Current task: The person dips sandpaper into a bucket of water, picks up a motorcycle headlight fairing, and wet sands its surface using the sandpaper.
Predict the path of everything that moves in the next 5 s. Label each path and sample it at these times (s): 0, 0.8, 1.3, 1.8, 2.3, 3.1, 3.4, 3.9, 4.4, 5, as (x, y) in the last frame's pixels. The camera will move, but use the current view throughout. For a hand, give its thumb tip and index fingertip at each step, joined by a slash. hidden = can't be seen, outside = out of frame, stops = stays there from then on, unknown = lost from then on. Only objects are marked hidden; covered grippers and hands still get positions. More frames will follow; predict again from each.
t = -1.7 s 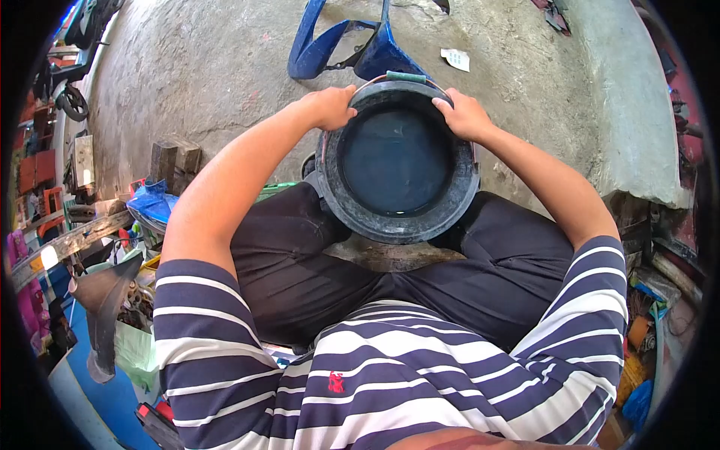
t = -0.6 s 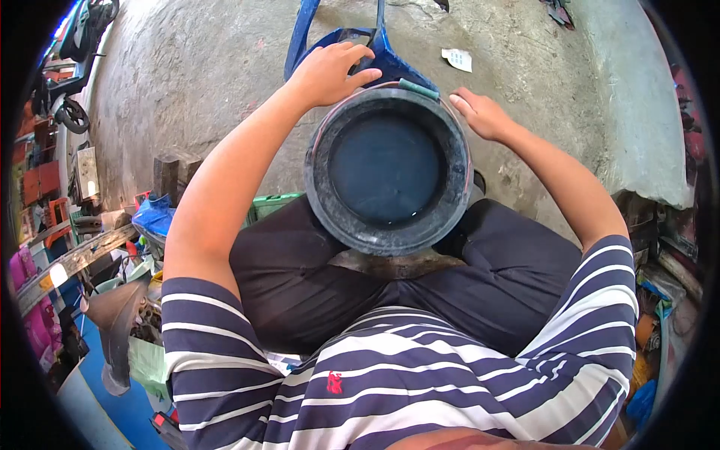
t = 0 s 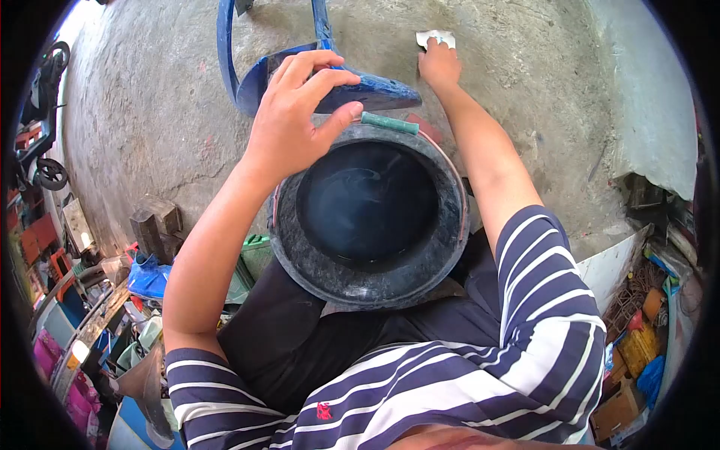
black plastic bucket: (369, 211) (368, 213) (371, 229) stops
piece of sandpaper: (435, 39) (420, 25) (373, 302) (344, 358) (206, 360) (191, 293) (191, 297) (199, 286) (195, 286) (191, 294)
blue headlight fairing with silver visor: (148, 278) (148, 278) (148, 278) (148, 278) (148, 278) (148, 278) (148, 278) (148, 278) (168, 281) (158, 291)
left hand: (353, 108)/(350, 81) (327, 207)/(314, 167) (346, 343)/(343, 325) (323, 383)/(311, 362) (219, 416)/(202, 403) (211, 312)/(211, 312) (210, 309)/(206, 312) (190, 300)/(196, 295) (191, 287)/(190, 294) (166, 302)/(165, 299)
right hand: (423, 56)/(430, 47) (450, 4)/outside (382, 342)/(388, 294) (335, 392)/(333, 376) (190, 396)/(179, 387) (185, 302)/(180, 297) (185, 306)/(182, 299) (189, 293)/(191, 285) (183, 292)/(186, 284) (176, 299)/(179, 293)

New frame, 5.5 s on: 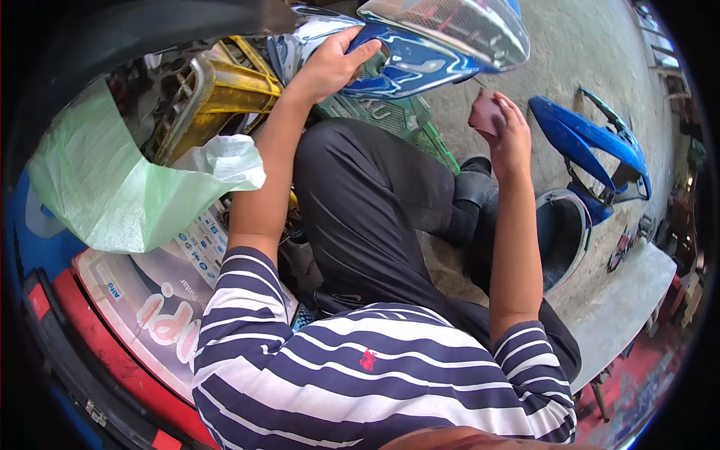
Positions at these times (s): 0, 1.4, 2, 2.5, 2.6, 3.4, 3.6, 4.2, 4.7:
piece of sandpaper: (485, 112) (563, 309) (552, 294) (549, 292) (550, 298) (552, 287) (550, 287) (559, 293) (561, 292)
blue headlight fairing with silver visor: (433, 39) (591, 286) (587, 277) (582, 273) (589, 280) (587, 266) stops
left hand: (378, 42)/(382, 43) (564, 246)/(552, 220) (591, 232)/(600, 211) (579, 212)/(576, 183) (588, 235)/(591, 204) (577, 227)/(567, 190) (571, 236)/(568, 200) (571, 226)/(572, 204) (574, 225)/(575, 199)
right hand: (501, 100)/(492, 91) (591, 295)/(582, 277) (578, 288)/(574, 275) (576, 288)/(572, 272) (578, 293)/(572, 276) (578, 285)/(570, 275) (574, 282)/(565, 274) (565, 296)/(577, 289) (567, 296)/(573, 297)

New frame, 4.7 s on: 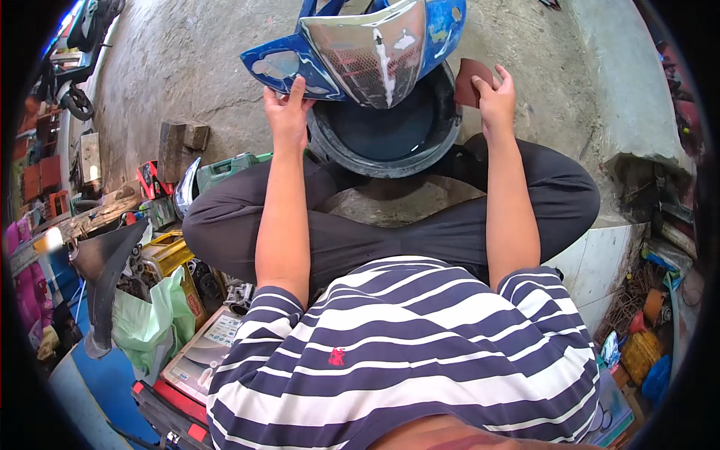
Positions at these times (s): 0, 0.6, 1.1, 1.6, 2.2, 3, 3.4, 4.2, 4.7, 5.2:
piece of sandpaper: (470, 83) (451, 75) (463, 69) (463, 80) (464, 83) (458, 80) stops
blue headlight fairing with silver visor: (367, 52) (354, 41) (355, 44) (365, 48) (361, 48) (367, 54) (363, 56) (366, 51) stops
left hand: (301, 78)/(286, 71) (282, 67)/(279, 67) (284, 67)/(280, 67) (290, 69)/(285, 69) (288, 68)/(283, 68) (293, 73)/(284, 72) (288, 70)/(282, 68) stops
right hand: (472, 76)/(494, 66) (453, 66)/(460, 58) (476, 63)/(478, 56) (473, 72)/(474, 65) (457, 73)/(463, 69) (466, 64)/(461, 71) (457, 81)/(458, 80) (403, 137)/(403, 137) (369, 59)/(368, 68) (414, 130)/(414, 122)

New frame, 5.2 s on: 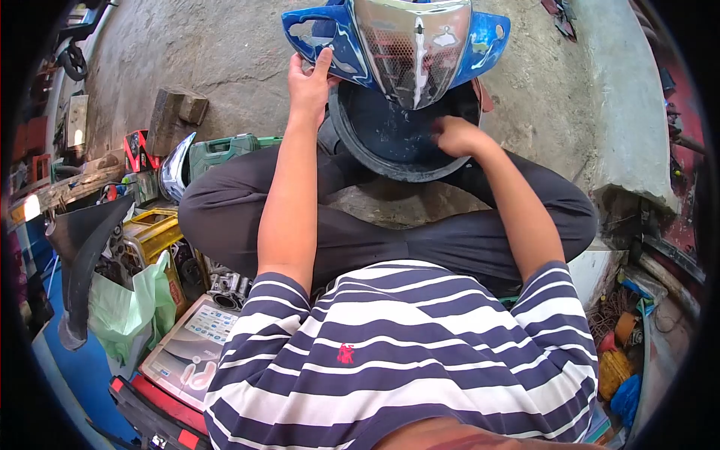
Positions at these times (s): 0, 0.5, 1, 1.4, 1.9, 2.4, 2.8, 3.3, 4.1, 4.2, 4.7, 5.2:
blue headlight fairing with silver visor: (409, 49) (408, 52) (406, 52) (408, 65) (428, 69) (430, 43) (447, 21) (428, 21) (455, 53) (455, 58) (436, 52) (429, 33)
left hand: (329, 48)/(316, 47) (329, 51)/(317, 49) (330, 54)/(318, 52) (319, 45)/(315, 52) (320, 32)/(316, 41) (320, 23)/(318, 22) outside outside/(321, 0) outside (363, 6)/outside (400, 15)/outside outside
right hand: (436, 137)/(434, 129) (428, 124)/(425, 137) (450, 46)/(446, 31) (541, 99)/(527, 80) (517, 78)/(509, 51) (488, 26)/outside outside outside/(500, 3) (513, 20)/(540, 41) (514, 18)/(539, 39) (499, 9)/(507, 19) (494, 101)/(499, 87)

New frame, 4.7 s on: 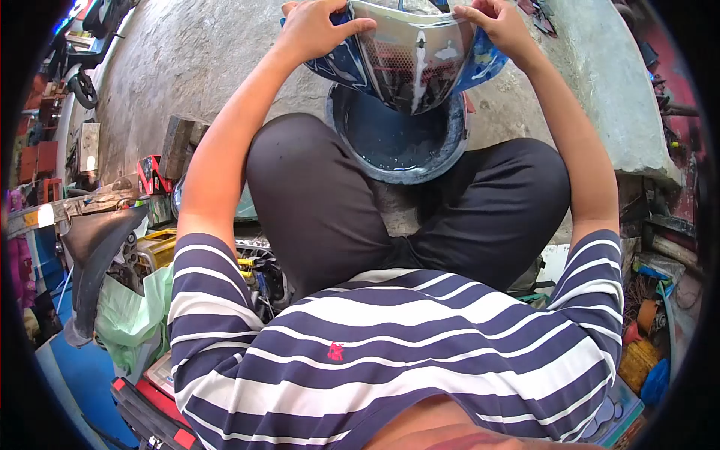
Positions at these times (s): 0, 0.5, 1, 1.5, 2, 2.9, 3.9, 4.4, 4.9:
blue headlight fairing with silver visor: (409, 56) (398, 39) (378, 52) (377, 65) (364, 60) (371, 74) (385, 76) (380, 86) (376, 84)
left hand: (373, 28)/(353, 16) outside (344, 19)/(316, 17) (343, 41)/(314, 28) (322, 34)/(294, 38) (325, 34)/(298, 45) (353, 42)/(321, 48) (342, 48)/(317, 54) (331, 47)/(307, 63)
right hand: (457, 8)/(468, 17) (463, 87)/(469, 77) (412, 125)/(414, 121) (414, 137)/(415, 129) (416, 65)/(413, 79) (452, 59)/(449, 62) (455, 67)/(446, 77) (448, 69)/(437, 65) (497, 92)/(494, 91)

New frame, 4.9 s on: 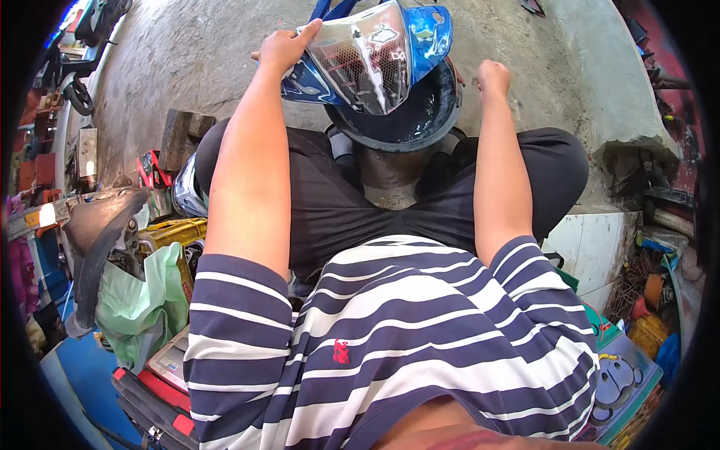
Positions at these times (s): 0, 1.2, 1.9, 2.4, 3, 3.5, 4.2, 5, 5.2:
piece of sandpaper: (459, 75) (485, 80) (450, 86) (421, 81) (429, 76) (456, 57) (425, 65) (439, 71) (453, 69)
blue headlight fairing with silver visor: (367, 58) (392, 99) (404, 89) (396, 84) (399, 85) (402, 83) (400, 79) (399, 84) (401, 87)
left hand: (322, 25)/(299, 44) (390, 67)/(364, 47) (402, 58)/(385, 56) (391, 53)/(388, 46) (396, 55)/(389, 33) (393, 49)/(386, 36) (391, 45)/(386, 35) (397, 59)/(391, 51) (398, 64)/(390, 56)
right hand: (485, 64)/(482, 63) (488, 86)/(489, 73) (439, 88)/(448, 73) (416, 98)/(416, 76) (437, 92)/(430, 69) (454, 75)/(452, 53) (427, 85)/(422, 62) (425, 80)/(437, 63) (437, 81)/(446, 63)

